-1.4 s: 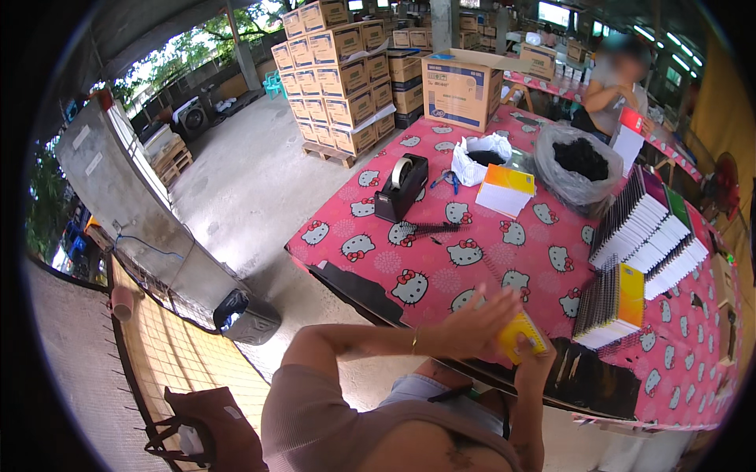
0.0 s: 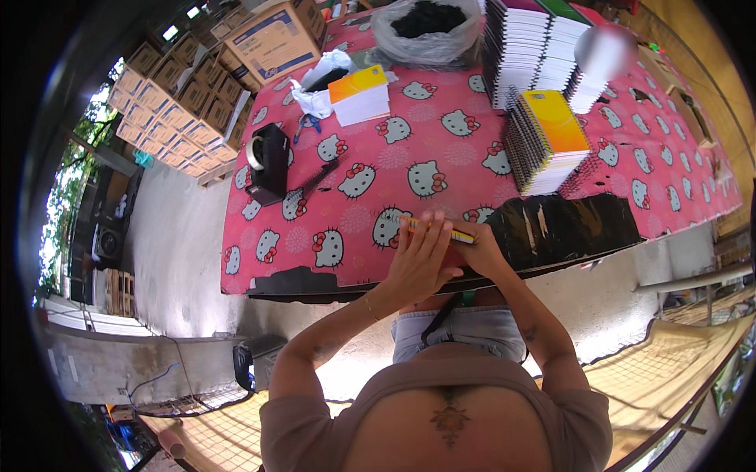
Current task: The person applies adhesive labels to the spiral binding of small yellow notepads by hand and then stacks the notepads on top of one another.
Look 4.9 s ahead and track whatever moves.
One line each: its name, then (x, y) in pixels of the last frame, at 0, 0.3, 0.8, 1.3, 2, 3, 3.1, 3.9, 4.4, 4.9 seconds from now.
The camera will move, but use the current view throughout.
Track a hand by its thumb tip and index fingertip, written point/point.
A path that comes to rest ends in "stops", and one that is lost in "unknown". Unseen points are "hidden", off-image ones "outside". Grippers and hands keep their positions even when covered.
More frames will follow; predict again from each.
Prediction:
yellow spiral-bound notepad: (439, 231) (431, 229) (439, 232) (451, 243) (554, 119) stops
bundle of unbound yellow notepads: (358, 87) (358, 87) (358, 87) (358, 87) (358, 87) (372, 86) (357, 89) (343, 96) (411, 166) (424, 183)
left hand: (463, 266)/(447, 216) (464, 271)/(450, 222) (448, 240)/(451, 220) (447, 245)/(453, 229) (528, 133)/(543, 125) (340, 89)/(341, 98) (347, 85)/(347, 93) (331, 93)/(318, 97) (394, 183)/(373, 145) (411, 201)/(390, 164)
right hand: (447, 240)/(442, 222) (447, 237)/(442, 222) (445, 245)/(440, 224) (465, 242)/(467, 233) (566, 154)/(579, 125) (368, 114)/(389, 96) (371, 119)/(390, 92) (369, 107)/(379, 96) (433, 178)/(444, 127) (444, 207)/(457, 159)

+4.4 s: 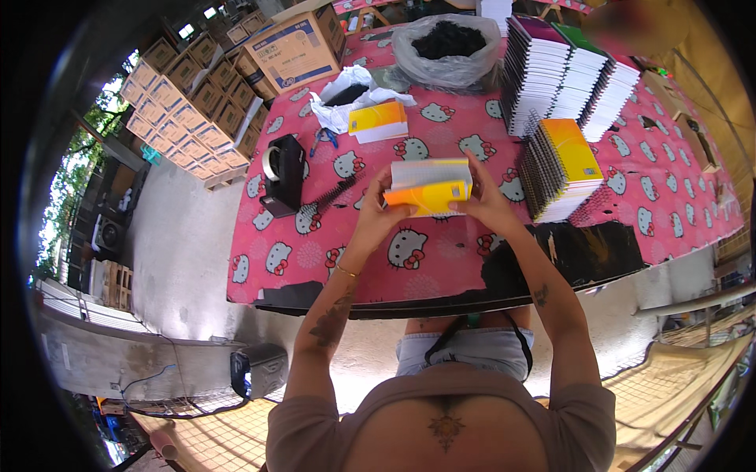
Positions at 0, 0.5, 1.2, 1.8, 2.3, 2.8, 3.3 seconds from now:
bundle of unbound yellow notepads: (429, 189) (440, 206) (430, 177) stops
black spiral binding coil: hidden hidden hidden hidden (344, 182) (408, 244) (408, 245)
left hand: (411, 205)/(392, 166) (425, 223)/(407, 185) (416, 178)/(395, 164) (442, 243)/(447, 228) (341, 189)/(335, 175) (411, 251)/(412, 237) (415, 246)/(412, 233)
right hand: (450, 201)/(462, 152) (457, 230)/(472, 183) (454, 174)/(461, 168) (476, 245)/(481, 218) (464, 255)/(467, 239) (466, 256)/(462, 244) (467, 259)/(462, 245)

